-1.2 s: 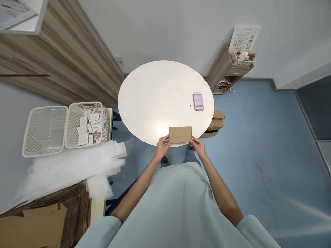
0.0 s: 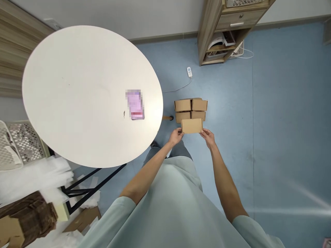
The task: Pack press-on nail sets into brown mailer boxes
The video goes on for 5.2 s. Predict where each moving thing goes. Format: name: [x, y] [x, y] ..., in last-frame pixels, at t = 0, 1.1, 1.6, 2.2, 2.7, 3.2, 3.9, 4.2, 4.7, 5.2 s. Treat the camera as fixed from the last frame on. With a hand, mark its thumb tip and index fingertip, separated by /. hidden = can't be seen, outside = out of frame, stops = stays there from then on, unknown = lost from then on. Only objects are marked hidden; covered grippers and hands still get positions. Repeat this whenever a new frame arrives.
brown mailer box: [192, 126] [200, 119] stops
press-on nail card: hidden hidden hidden hidden hidden [1, 172] outside outside outside [14, 183]
left hand: [183, 133]/[184, 129] [181, 134]/[183, 130] [129, 149]/[131, 150] [44, 180]/[54, 178] [6, 203]/[20, 199] outside outside outside outside [1, 189]/[25, 165]
right hand: [201, 130]/[202, 129] [193, 125]/[195, 125] [147, 136]/[154, 135] [62, 170]/[77, 165] [17, 186]/[36, 178] outside outside outside outside/[3, 197] [6, 196]/[31, 188]

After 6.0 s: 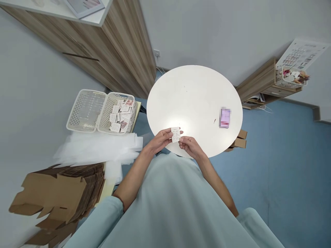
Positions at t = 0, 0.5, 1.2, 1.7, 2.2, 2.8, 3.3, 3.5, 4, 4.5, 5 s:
press-on nail card: [176, 134] [172, 130] [173, 133] [173, 135] [173, 135] [175, 134] [167, 132] [161, 132] stops
left hand: [174, 133]/[181, 130] [172, 133]/[169, 125] [170, 139]/[169, 134] [165, 132]/[167, 137] [168, 134]/[166, 132] [170, 135]/[171, 133] [162, 134]/[162, 137] [157, 133]/[156, 137] [147, 135]/[147, 137] [101, 147]/[99, 142] [100, 145]/[103, 142]
right hand: [179, 138]/[180, 143] [171, 135]/[173, 138] [175, 135]/[177, 136] [176, 133]/[177, 135] [178, 140]/[177, 137] [180, 136]/[179, 136] [169, 127]/[172, 131] [162, 127]/[165, 131] [161, 130]/[162, 131] [130, 134]/[133, 134] [119, 140]/[122, 140]

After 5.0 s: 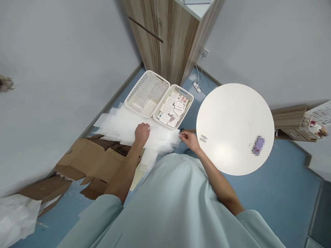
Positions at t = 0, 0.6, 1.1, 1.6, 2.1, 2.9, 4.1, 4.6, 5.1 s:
clear plastic case: hidden hidden hidden hidden [204, 130] [236, 152] [235, 148] [214, 139] [197, 136]
left hand: [149, 129]/[150, 127] [144, 125]/[142, 118] [139, 110]/[137, 105] unknown
right hand: [180, 136]/[179, 135] [170, 136]/[169, 136] [174, 135]/[172, 135] [177, 132]/[175, 132] [210, 133]/[205, 133] [236, 160]/[236, 154] [242, 146]/[235, 147] [223, 138]/[218, 136] [205, 141]/[206, 136]

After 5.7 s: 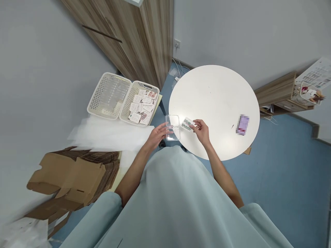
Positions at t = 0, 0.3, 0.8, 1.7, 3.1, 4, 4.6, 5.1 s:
press-on nail card: [188, 124] [183, 131] [189, 138] [193, 141] [189, 133] [181, 127] stops
clear plastic case: [173, 128] [181, 128] [187, 130] [191, 136] [188, 130] [181, 127] stops
left hand: [169, 130]/[169, 123] [177, 131]/[177, 122] [186, 134]/[185, 124] [188, 133]/[190, 129] [187, 133]/[183, 129] [166, 130]/[166, 128] [117, 136]/[117, 130] [116, 140]/[120, 138]
right hand: [190, 125]/[192, 122] [187, 131]/[188, 126] [193, 138]/[191, 134] [207, 131]/[201, 128] [194, 136]/[193, 140] [180, 128]/[181, 133] [142, 133]/[144, 134] [122, 142]/[120, 135]

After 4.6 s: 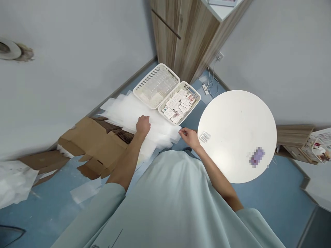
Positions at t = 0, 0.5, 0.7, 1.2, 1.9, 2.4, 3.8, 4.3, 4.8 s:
press-on nail card: [204, 138] [204, 138] [204, 138] [204, 138] [204, 138] [204, 138] [219, 155] hidden hidden
clear plastic case: [204, 138] [204, 138] [204, 138] [204, 138] [204, 138] [204, 138] [219, 154] [218, 155] [216, 154]
white foam wrap sheet: hidden [154, 130] [155, 129] [190, 129] [226, 145] [227, 145] [230, 147] [224, 143] [222, 143]
left hand: [150, 123]/[150, 117] [152, 129]/[156, 128] [154, 129]/[152, 121] [185, 127]/[174, 121] [219, 142]/[217, 136] [216, 147]/[215, 139] [215, 157]/[222, 151] [217, 152]/[215, 152] [214, 149]/[213, 150]
right hand: [180, 132]/[179, 133] [159, 133]/[159, 126] [162, 130]/[161, 130] [209, 134]/[206, 134] [230, 159]/[231, 162] [230, 159]/[229, 162] [233, 164]/[231, 164] [215, 158]/[213, 156] [220, 156]/[220, 156]

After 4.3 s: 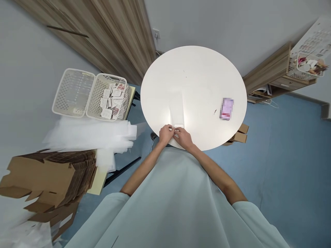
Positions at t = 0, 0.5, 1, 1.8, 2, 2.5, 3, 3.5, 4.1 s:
clear plastic case: [177, 130] [178, 130] [179, 132] [177, 122] [176, 119] hidden hidden hidden hidden
white foam wrap sheet: [177, 114] [177, 115] [178, 119] [176, 114] [176, 114] [176, 113] [176, 121] [177, 116] [178, 121]
left hand: [174, 127]/[174, 129] [171, 127]/[173, 128] [181, 138]/[182, 128] [175, 127]/[173, 123] [173, 124]/[170, 120] [174, 122]/[178, 116] [177, 135]/[176, 127] [173, 121]/[171, 122] [178, 132]/[179, 123]
right hand: [173, 135]/[172, 134] [182, 130]/[184, 130] [181, 130]/[183, 133] [182, 125]/[182, 123] [181, 122]/[182, 121] [180, 125]/[176, 117] [180, 135]/[180, 127] [182, 120]/[182, 119] [181, 131]/[178, 123]

